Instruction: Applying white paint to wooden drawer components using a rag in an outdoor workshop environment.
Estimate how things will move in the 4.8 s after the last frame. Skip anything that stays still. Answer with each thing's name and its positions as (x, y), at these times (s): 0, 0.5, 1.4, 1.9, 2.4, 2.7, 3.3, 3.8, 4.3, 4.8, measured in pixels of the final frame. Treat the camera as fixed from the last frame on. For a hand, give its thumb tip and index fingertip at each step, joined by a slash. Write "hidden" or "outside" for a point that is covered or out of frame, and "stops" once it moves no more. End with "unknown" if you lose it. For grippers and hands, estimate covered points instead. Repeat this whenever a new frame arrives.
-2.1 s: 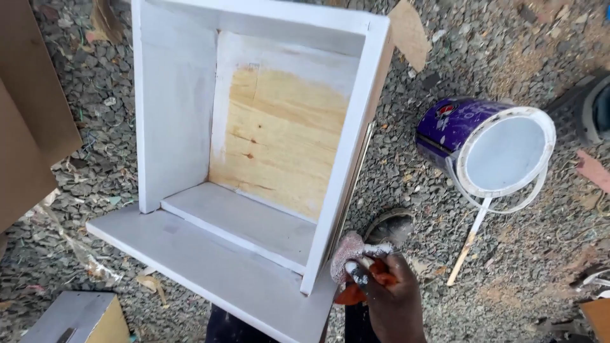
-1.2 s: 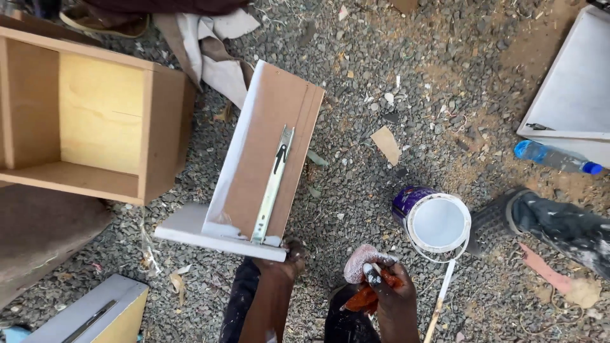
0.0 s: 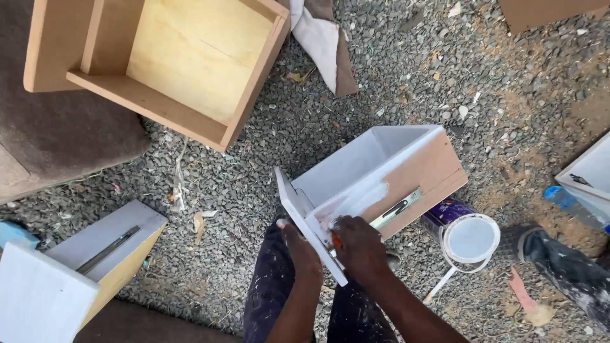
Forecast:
partly white-painted wooden drawer: (367, 186) (373, 176) (382, 179) (383, 175) (385, 184) (386, 184) (371, 188) (384, 192) (375, 193) (355, 184)
paint-soaked orange rag: (334, 233) (350, 217) (403, 170) (384, 180) (336, 231) (476, 139) (371, 194) (445, 248) (457, 256) (454, 230)
left hand: (280, 227)/(298, 217) (297, 194)/(296, 196) (301, 189)/(300, 190) (300, 191)/(299, 206) (298, 194)/(298, 200) (300, 197)/(298, 197) (286, 194)/(282, 196) (312, 186)/(291, 200) (426, 284)/(417, 272) (415, 274)/(404, 265)
right hand: (336, 238)/(337, 223) (347, 226)/(354, 219) (401, 170)/(403, 168) (387, 191)/(383, 188) (335, 231)/(342, 227) (479, 143)/(487, 141) (372, 206)/(373, 199) (449, 245)/(467, 251) (458, 254)/(470, 254) (455, 230)/(458, 225)

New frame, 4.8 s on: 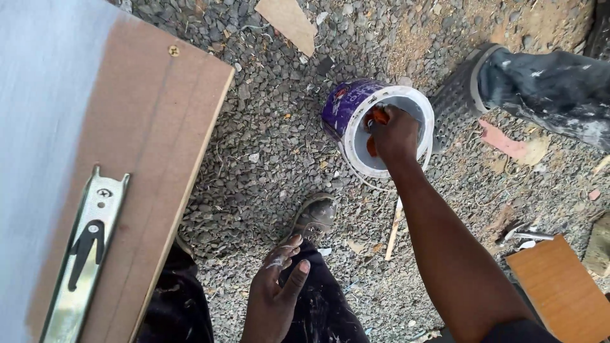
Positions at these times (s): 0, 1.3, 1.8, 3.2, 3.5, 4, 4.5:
partly white-painted wooden drawer: (81, 176) outside outside (2, 190) (22, 198) (10, 193) (25, 201)
paint-soaked orange rag: (376, 125) (83, 280) outside (111, 139) (115, 151) (205, 87) (90, 311)
left hand: (306, 264)/(300, 243) outside outside (17, 319)/outside (34, 311)/outside (4, 308)/(2, 321) (29, 311)/outside
right hand: (375, 125)/(379, 114) (47, 340)/(95, 295) outside (122, 128)/(122, 112) (130, 145)/(113, 119) (195, 113)/(211, 104) (118, 330)/(108, 312)

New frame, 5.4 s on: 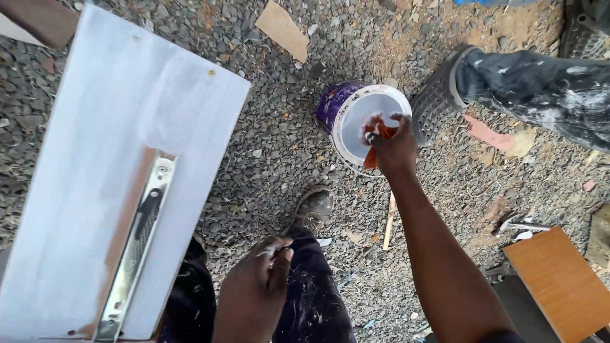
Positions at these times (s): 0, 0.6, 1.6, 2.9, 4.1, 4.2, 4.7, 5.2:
partly white-painted wooden drawer: (119, 181) (155, 177) (87, 210) outside (27, 192) (31, 191) (49, 206) (51, 220)
paint-soaked orange rag: (376, 135) (368, 130) (354, 160) (90, 267) (24, 232) outside (43, 252) (178, 38)
left hand: (285, 257)/(282, 251) (335, 240)/(329, 236) (261, 309)/(248, 317) outside outside outside outside outside
right hand: (373, 140)/(387, 120) (377, 121)/(373, 121) (358, 142)/(346, 145) (128, 275)/(97, 275) (38, 239)/(30, 235) (22, 313)/outside (56, 253)/(52, 246) (180, 62)/(179, 49)

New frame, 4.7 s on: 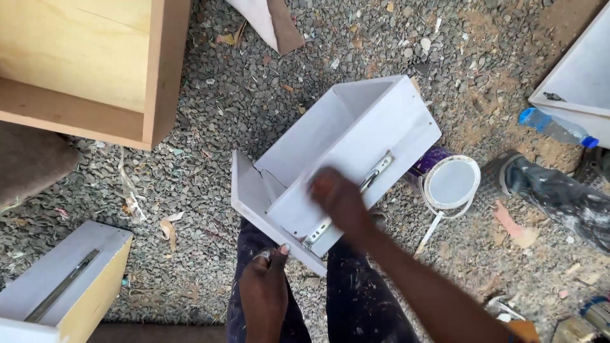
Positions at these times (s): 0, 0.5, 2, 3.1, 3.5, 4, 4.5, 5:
partly white-painted wooden drawer: (335, 167) (330, 174) (323, 152) (368, 166) (354, 167) (353, 164) (330, 176) (345, 173)
paint-soaked orange rag: (318, 189) (439, 113) (231, 190) (349, 276) (310, 260) (322, 240) (355, 210) (345, 274)
left hand: (284, 251)/(278, 286) (281, 254)/(281, 285) (225, 203)/(236, 185) (285, 220)/(293, 209) (267, 209)/(264, 188) (261, 207)/(256, 184) (259, 202)/(251, 177) (254, 197)/(254, 182)
right hand: (326, 192)/(325, 188) (429, 122)/(436, 118) (240, 199)/(232, 188) (336, 280)/(339, 270) (310, 270)/(310, 256) (332, 254)/(318, 244) (369, 212)/(352, 210) (356, 290)/(347, 284)

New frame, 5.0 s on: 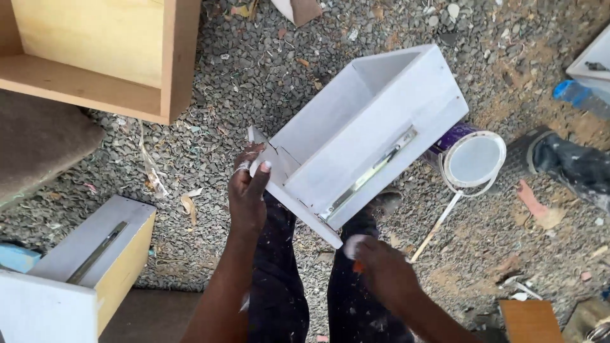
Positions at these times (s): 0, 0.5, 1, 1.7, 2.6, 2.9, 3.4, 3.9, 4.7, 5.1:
partly white-painted wooden drawer: (357, 143) (357, 140) (353, 141) (355, 147) (452, 88) (421, 108) (374, 140) (378, 120) (377, 131) (423, 139)
paint-soaked orange rag: (356, 251) (398, 155) (348, 232) (297, 272) (435, 183) (459, 142) (436, 138) outside (433, 203) (452, 228)
left hand: (263, 166)/(264, 152) (251, 155)/(260, 146) (246, 151)/(254, 141) (260, 170)/(272, 164) (407, 51)/(368, 62) (402, 85)/(350, 91) (349, 189)/(333, 209) (276, 156)/(301, 149) (344, 182)/(338, 191) (477, 198)/(474, 185)
right hand: (367, 266)/(357, 260) (406, 158)/(411, 162) (355, 220)/(352, 218) (302, 258)/(307, 253) (451, 173)/(456, 151) (471, 128)/(467, 116) (441, 122)/(435, 108) (407, 9)/outside (433, 215)/(455, 193) (459, 227)/(462, 221)

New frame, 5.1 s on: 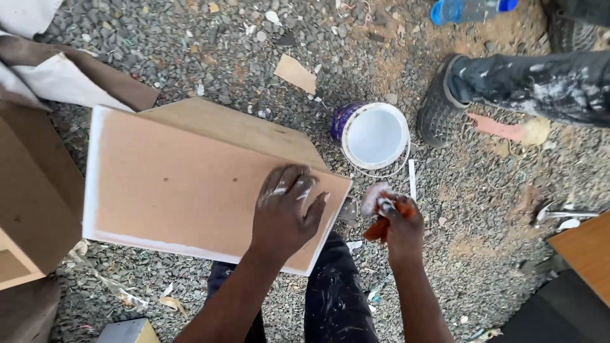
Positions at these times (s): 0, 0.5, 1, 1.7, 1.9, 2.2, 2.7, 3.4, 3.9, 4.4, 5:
partly white-painted wooden drawer: (212, 181) (248, 163) (260, 156) (285, 162) (273, 177) (271, 206) (271, 230) (262, 197) (269, 193) (269, 188) (272, 196)
paint-soaked orange rag: (383, 209) (376, 131) (368, 138) (369, 159) (372, 184) (359, 246) (271, 291) (206, 306) (200, 248) (240, 249) (351, 193)
left hand: (326, 193)/(314, 182) (366, 178)/(343, 166) (373, 174)/(345, 164) (375, 186)/(351, 171) (356, 196)/(350, 179) (328, 224)/(329, 207) (206, 214)/(201, 202) (126, 171)/(161, 180) (152, 206)/(162, 186) (209, 188)/(210, 192) (206, 198)/(191, 203)
right hand: (388, 205)/(390, 195) (375, 134)/(378, 126) (375, 131)/(372, 131) (372, 150)/(368, 151) (381, 174)/(371, 170) (372, 239)/(357, 229) (283, 292)/(275, 269) (210, 293)/(192, 282) (221, 239)/(203, 217) (253, 254)/(257, 236) (338, 201)/(343, 199)

